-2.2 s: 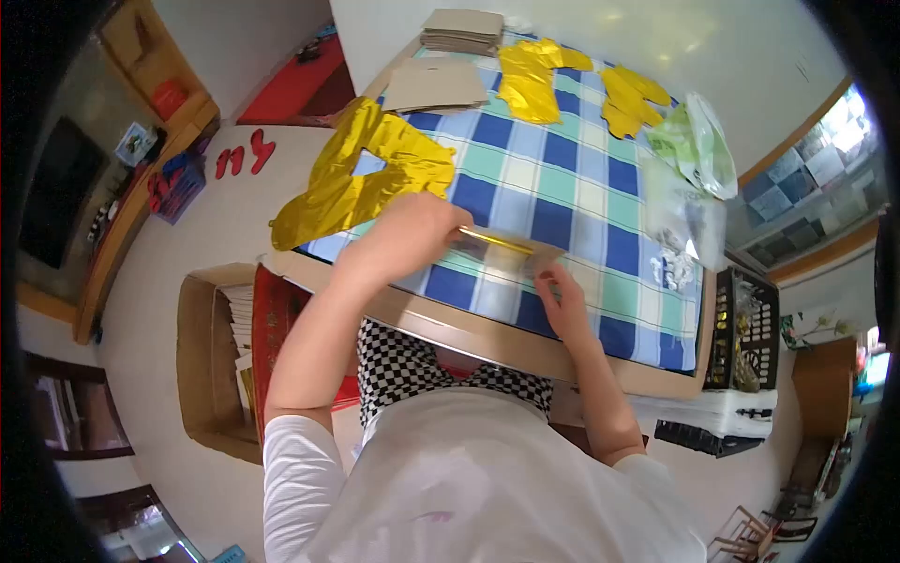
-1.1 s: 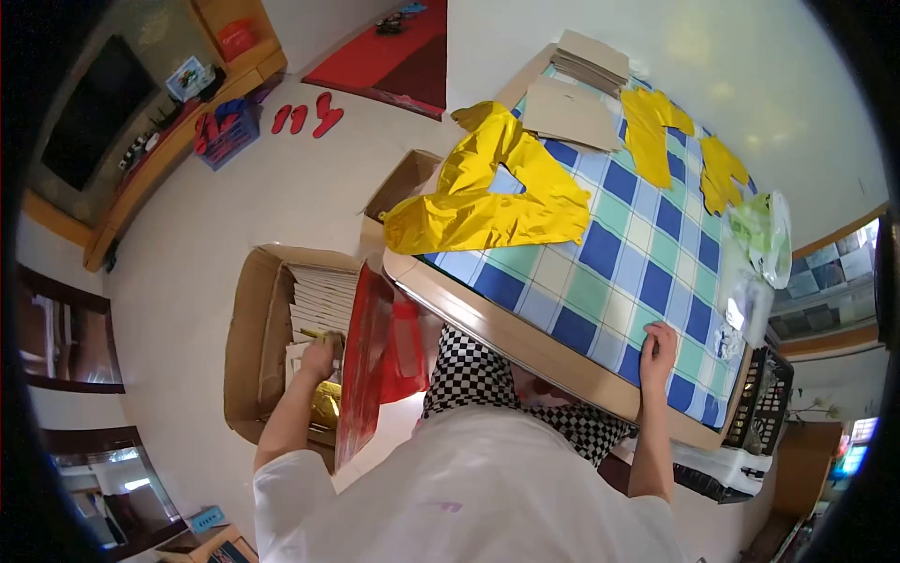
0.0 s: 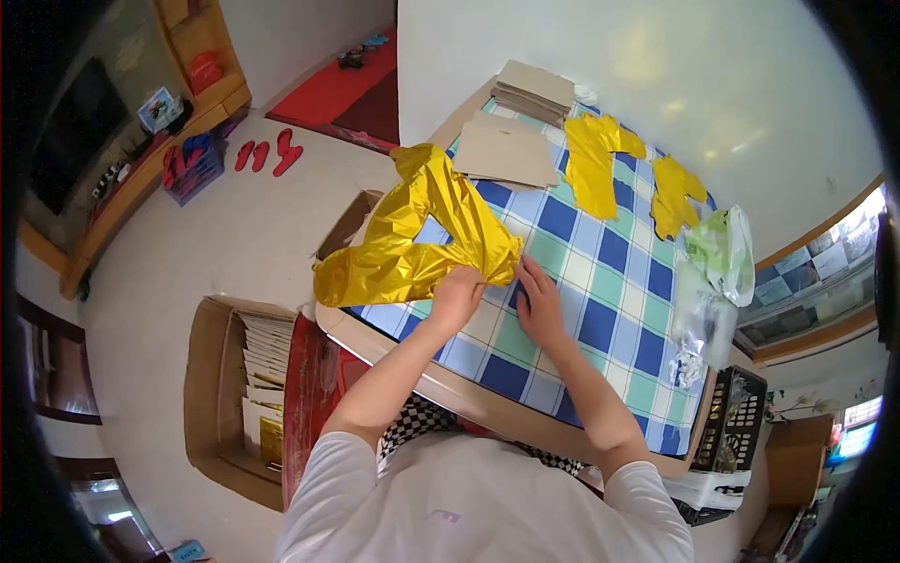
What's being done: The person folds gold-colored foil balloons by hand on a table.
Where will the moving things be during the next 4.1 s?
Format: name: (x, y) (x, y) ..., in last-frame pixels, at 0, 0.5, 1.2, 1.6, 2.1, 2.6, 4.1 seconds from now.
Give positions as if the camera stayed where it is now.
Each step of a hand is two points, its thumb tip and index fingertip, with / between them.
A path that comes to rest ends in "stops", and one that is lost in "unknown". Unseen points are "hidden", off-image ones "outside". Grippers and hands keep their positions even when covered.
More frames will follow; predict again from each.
gold foil letter A balloon: (429, 251) (375, 201) (213, 171) (218, 74) (625, 328) (637, 314) (671, 267)
left hand: (484, 284)/(479, 283) (317, 167)/(338, 164) (129, 149)/(131, 148) (267, 62)/(269, 60) (571, 405)/(573, 397) (584, 356)/(594, 324) (601, 319)/(611, 291)
right hand: (525, 295)/(518, 266) (516, 297)/(500, 278) (516, 297)/(502, 277) (526, 297)/(520, 275) (658, 352)/(657, 346) (644, 319)/(664, 300) (661, 234)/(671, 235)

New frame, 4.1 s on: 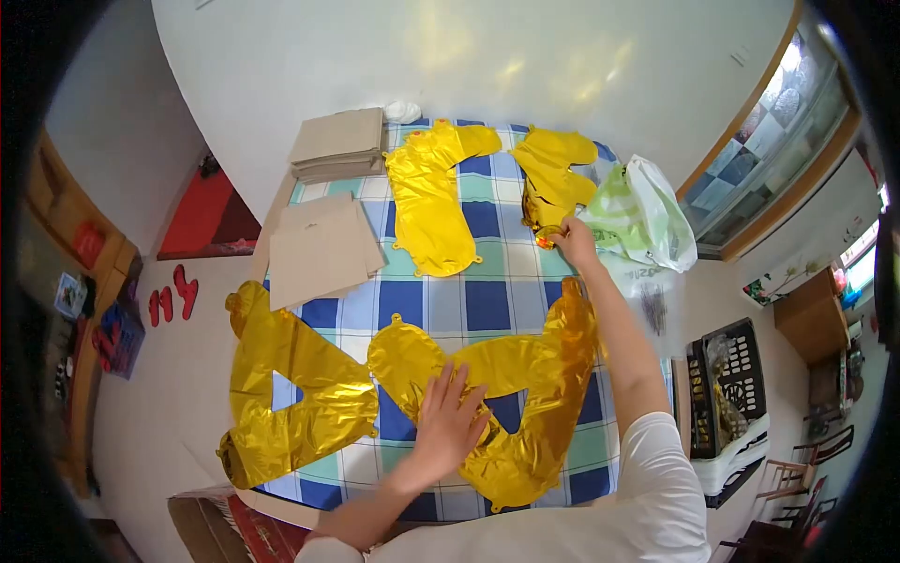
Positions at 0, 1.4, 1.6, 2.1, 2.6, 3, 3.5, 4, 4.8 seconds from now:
gold foil letter A balloon: (513, 394) (437, 518) (437, 518) (437, 518) (437, 518) (437, 518) (437, 518) (415, 451) (418, 402)
gold foil letter F balloon: (551, 180) (635, 104) (591, 194) (534, 384) (502, 397) (498, 407) (498, 407) (485, 393) (482, 396)
left hand: (486, 417)/(485, 383) (539, 264)/(541, 239) (504, 387)/(503, 349) (447, 447)/(445, 414) (483, 472)/(490, 438) (458, 464)/(457, 430) (471, 459)/(468, 425) (462, 464)/(460, 430) (469, 473)/(475, 443)
right hand: (549, 237)/(563, 233) (681, 120)/(687, 113) (627, 284)/(637, 276) (501, 494)/(506, 491) (566, 392)/(573, 372) (554, 393)/(564, 368) (552, 395)/(559, 372) (513, 417)/(514, 394) (550, 290)/(559, 281)

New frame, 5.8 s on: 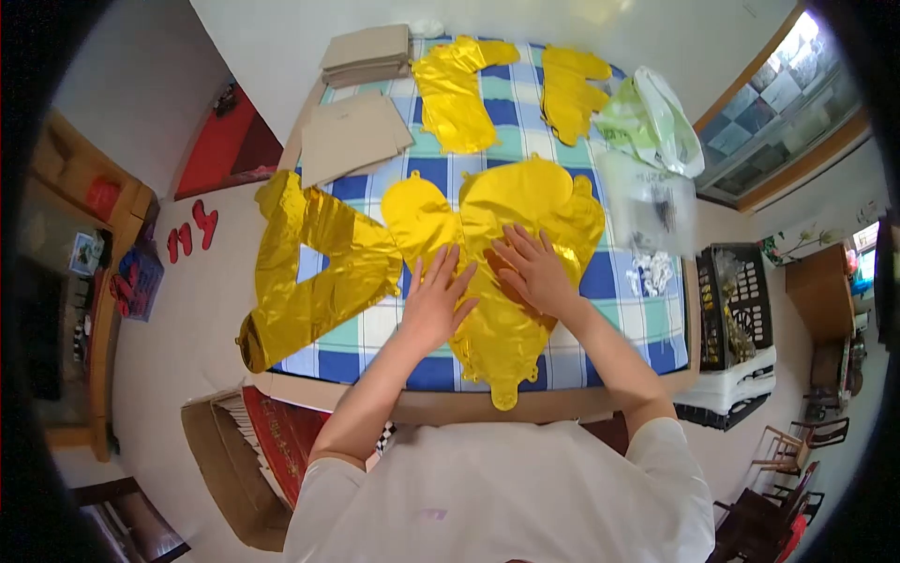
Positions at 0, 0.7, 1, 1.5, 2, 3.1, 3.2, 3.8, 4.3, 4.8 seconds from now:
gold foil letter L balloon: (453, 93) (449, 74) (448, 73) (449, 79) (450, 70) (560, 14) (574, 27) (582, 178) (546, 147) (536, 252)
left hand: (472, 302)/(472, 265) (444, 124)/(443, 121) (448, 138)/(450, 134) (452, 127)/(449, 129) (452, 112)/(452, 106) (555, 6)/outside outside (626, 22)/(608, 39) (599, 16)/(594, 29) (501, 318)/(548, 311)
right hand: (503, 272)/(497, 242) (482, 128)/(481, 128) (473, 111)/(471, 107) (471, 123)/(475, 125) (478, 112)/(481, 112) outside outside (712, 23)/(697, 18) (575, 250)/(571, 232) (584, 200)/(577, 181)

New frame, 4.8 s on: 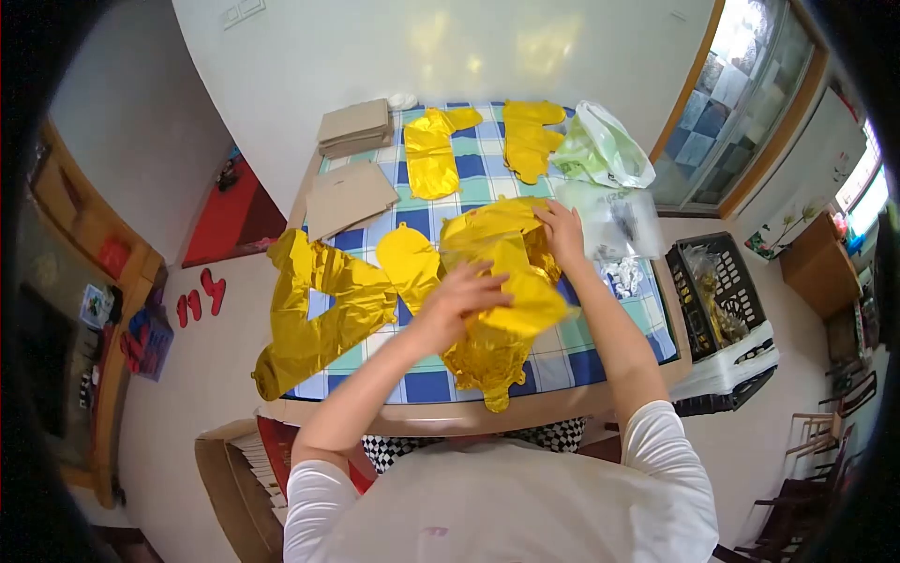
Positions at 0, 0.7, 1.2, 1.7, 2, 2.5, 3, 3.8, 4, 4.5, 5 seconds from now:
gold foil letter L balloon: (503, 267) (493, 283) (482, 287) (482, 282) (499, 288) (500, 286) (498, 286) (485, 292) stops
left hand: (474, 314)/(509, 298) (447, 333)/(467, 308) (439, 234)/(425, 221) (444, 238)/(435, 221) (509, 263)/(507, 238) (516, 249)/(511, 232) (516, 239)/(515, 222) (442, 319)/(432, 296) (452, 337)/(442, 311) (442, 331)/(432, 307) (450, 277)/(440, 263)
right hand: (544, 224)/(535, 209) (545, 281)/(541, 272) (523, 257)/(525, 258) (533, 258)/(528, 253) (534, 266)/(531, 256) (535, 266)/(533, 258) (534, 268)/(529, 251) (530, 300)/(531, 291) (530, 316)/(530, 305) (541, 318)/(539, 311) (522, 295)/(518, 289)

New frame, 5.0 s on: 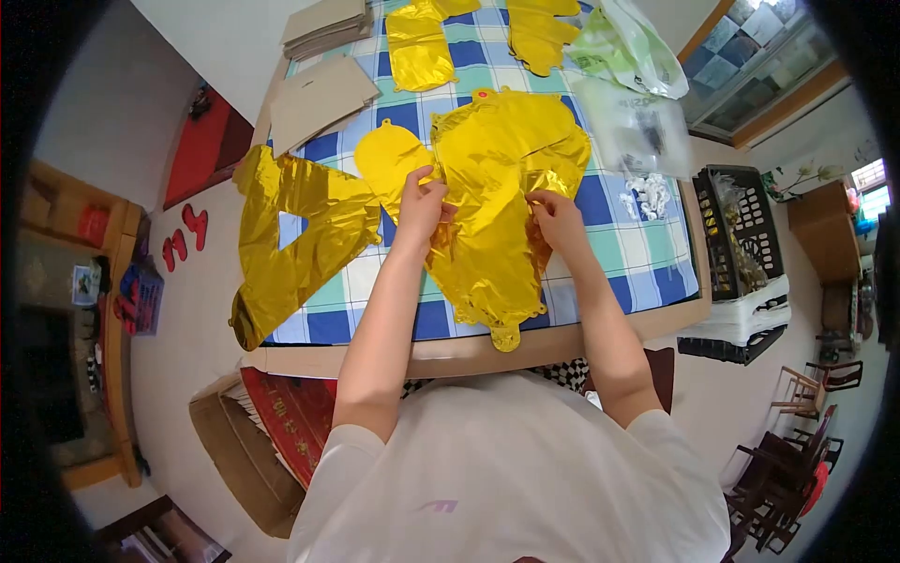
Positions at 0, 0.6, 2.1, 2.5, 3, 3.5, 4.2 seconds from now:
left hand: (446, 185)/(432, 167) (448, 271)/(438, 245) (511, 254)/(516, 223) (512, 257)/(517, 224) (512, 257)/(518, 226) (519, 237)/(519, 205) (510, 243)/(510, 213)
right hand: (534, 207)/(529, 198) (543, 260)/(541, 264) (552, 208)/(552, 190) (561, 192)/(566, 173) (544, 222)/(537, 194) (530, 227)/(520, 199) (572, 113)/(576, 114)

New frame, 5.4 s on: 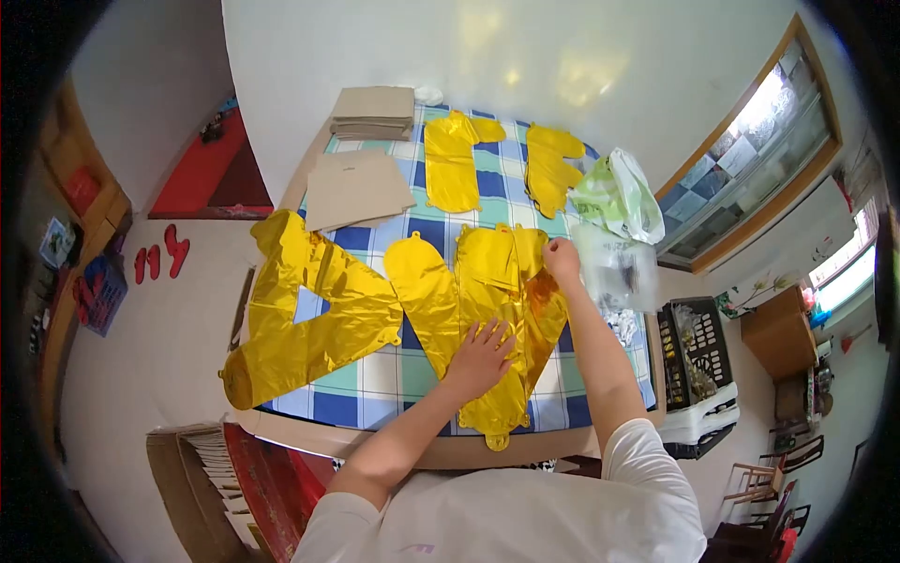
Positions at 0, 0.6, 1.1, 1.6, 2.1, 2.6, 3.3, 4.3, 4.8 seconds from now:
left hand: (509, 362)/(512, 337) (509, 362)/(512, 338) (509, 364)/(512, 339) (509, 362)/(512, 337) (511, 351)/(513, 328) (511, 252)/(516, 236) (495, 364)/(501, 340) stops
right hand: (542, 246)/(547, 249) (507, 269)/(506, 249) (500, 253)/(507, 238) (557, 292)/(563, 284) (507, 279)/(505, 264) (506, 281)/(505, 264) (520, 273)/(520, 259) (552, 285)/(547, 285) (519, 309)/(520, 285)

